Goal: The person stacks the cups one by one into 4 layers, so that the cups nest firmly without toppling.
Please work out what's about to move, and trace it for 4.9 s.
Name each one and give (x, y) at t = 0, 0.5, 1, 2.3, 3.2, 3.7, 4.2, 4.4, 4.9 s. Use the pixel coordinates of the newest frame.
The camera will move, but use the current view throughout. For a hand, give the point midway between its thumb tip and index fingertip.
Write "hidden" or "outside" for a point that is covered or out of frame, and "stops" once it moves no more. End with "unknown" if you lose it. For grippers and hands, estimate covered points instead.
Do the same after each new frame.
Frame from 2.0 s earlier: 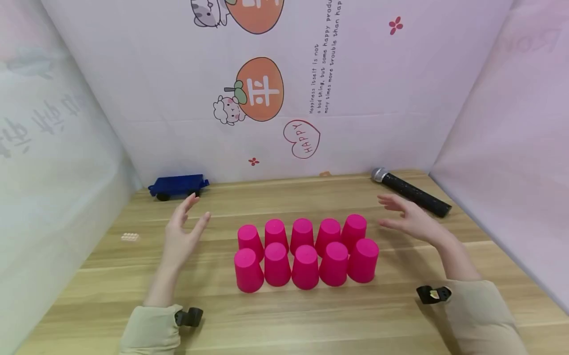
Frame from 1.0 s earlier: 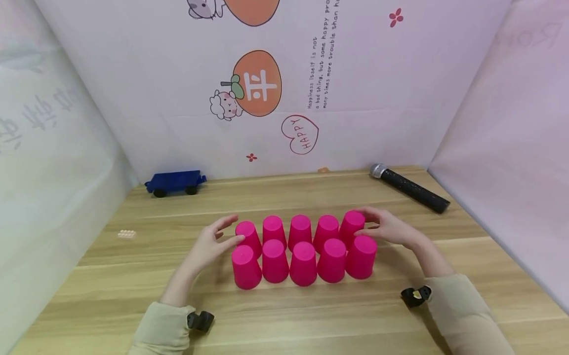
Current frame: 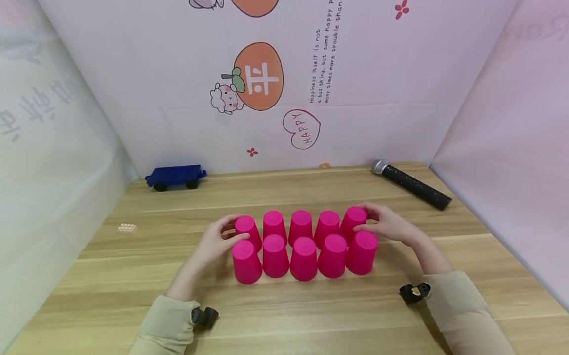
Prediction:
pink plastic cup: (354, 222) (356, 215) (340, 205) (315, 204) stops
pink plastic cup: (248, 231) (247, 230) (247, 230) (246, 230) (243, 229) (234, 220) (248, 208) (253, 206) (269, 203)
left hand: (253, 226) (252, 226) (251, 226) (251, 226) (248, 225) (238, 209) (253, 198) (258, 195) (276, 196)
right hand: (358, 221) (360, 210) (344, 200) (319, 202) (330, 196) (350, 207) (345, 216) (341, 219) (336, 222)

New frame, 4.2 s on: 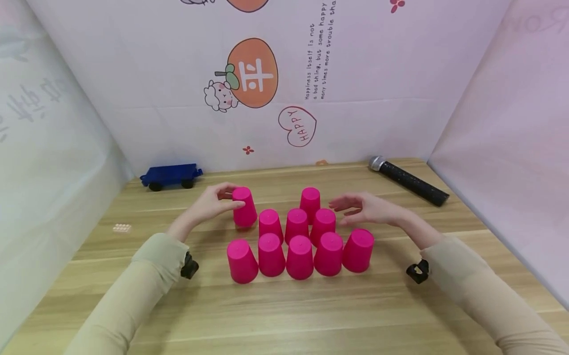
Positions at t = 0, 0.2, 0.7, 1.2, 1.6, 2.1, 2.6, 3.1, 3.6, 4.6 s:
pink plastic cup: (244, 207) (248, 205) (265, 201) (279, 202) (284, 204) stops
pink plastic cup: (324, 223) (324, 223) (324, 223) (324, 223) (324, 223) (324, 224) (330, 221) (351, 211) (337, 202) (332, 205)
left hand: (248, 197) (254, 194) (272, 194) (285, 197) (290, 200) (291, 198) (255, 194) (247, 203) (261, 218) (275, 221)
right hand: (341, 214) (337, 217) (332, 220) (330, 221) (330, 221) (329, 222) (335, 218) (357, 201) (343, 194) (337, 198)

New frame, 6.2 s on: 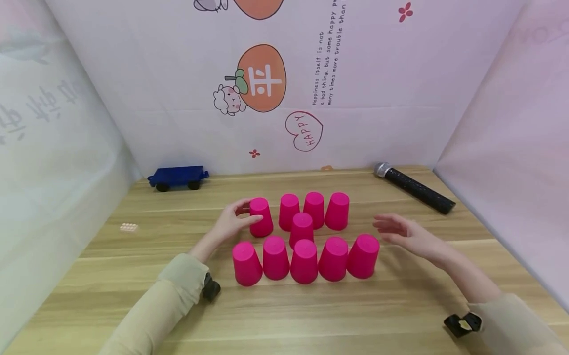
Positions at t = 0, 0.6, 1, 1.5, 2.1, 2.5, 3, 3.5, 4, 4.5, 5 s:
pink plastic cup: (364, 255) (364, 255) (363, 255) (362, 255) (363, 255) (369, 248) (369, 218) (349, 189) (334, 182) stops
left hand: (266, 209) (270, 207) (271, 205) (270, 206) (251, 206) (235, 210) (233, 223) (241, 233) (252, 247) (255, 253) (254, 253)
right hand: (383, 227) (374, 247) (371, 249) (368, 248) (369, 247) (376, 239) (376, 209) (355, 178) (339, 170) (335, 172) (335, 173)

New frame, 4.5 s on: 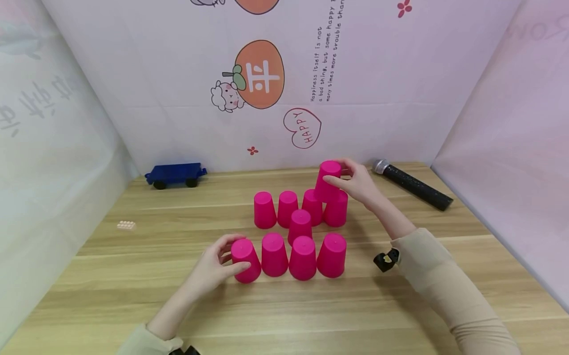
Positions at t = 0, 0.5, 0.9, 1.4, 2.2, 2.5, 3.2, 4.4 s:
pink plastic cup: (245, 260) (246, 260) (243, 258) (241, 226) (258, 181) (268, 176) (275, 181) (274, 182)
pink plastic cup: (332, 254) (332, 254) (332, 254) (332, 254) (332, 254) (332, 254) (331, 253) (343, 246)
left hand: (253, 250) (253, 251) (251, 247) (247, 214) (263, 169) (275, 164) (283, 170) (264, 173)
right hand: (333, 169) (333, 170) (340, 169) (358, 192) (353, 246) (343, 249) (339, 244) (349, 234)

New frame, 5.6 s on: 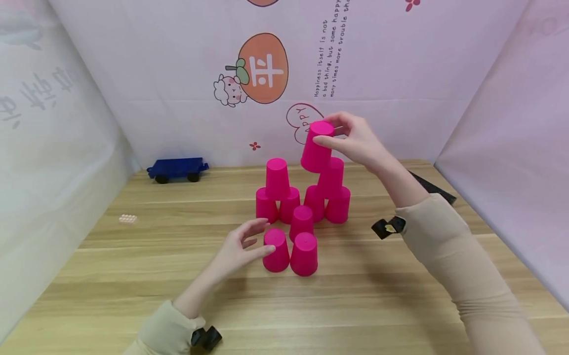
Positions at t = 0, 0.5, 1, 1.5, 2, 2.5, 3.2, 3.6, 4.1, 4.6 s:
pink plastic cup: (317, 147) (304, 157) (302, 172) (303, 178) stops
pink plastic cup: (276, 250) (276, 250) (275, 250) (275, 250) (276, 251) (271, 250) (255, 207) (257, 184) (265, 158) (280, 139)
left hand: (277, 233) (280, 241) (282, 239) (282, 240) (282, 241) (279, 239) (261, 196) (263, 172) (272, 146) (286, 127)
right hand: (324, 131) (308, 143) (307, 161) (307, 166) (309, 165) (317, 156) (343, 207) (339, 230) (323, 244) (311, 247)

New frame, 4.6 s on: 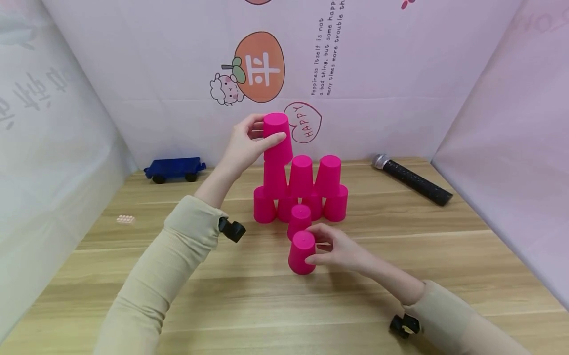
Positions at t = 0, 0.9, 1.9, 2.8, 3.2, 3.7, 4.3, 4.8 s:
pink plastic cup: (277, 138) (288, 143) stops
pink plastic cup: (302, 252) (303, 253) (327, 229) (362, 154) (337, 138) (320, 142) stops
left hand: (284, 126) (293, 131) (272, 138) (270, 189) (290, 205) (299, 213) (305, 214) (306, 217)
right hand: (310, 245) (307, 246) (333, 220) (369, 144) (344, 126) (327, 131) (323, 133) (326, 135)

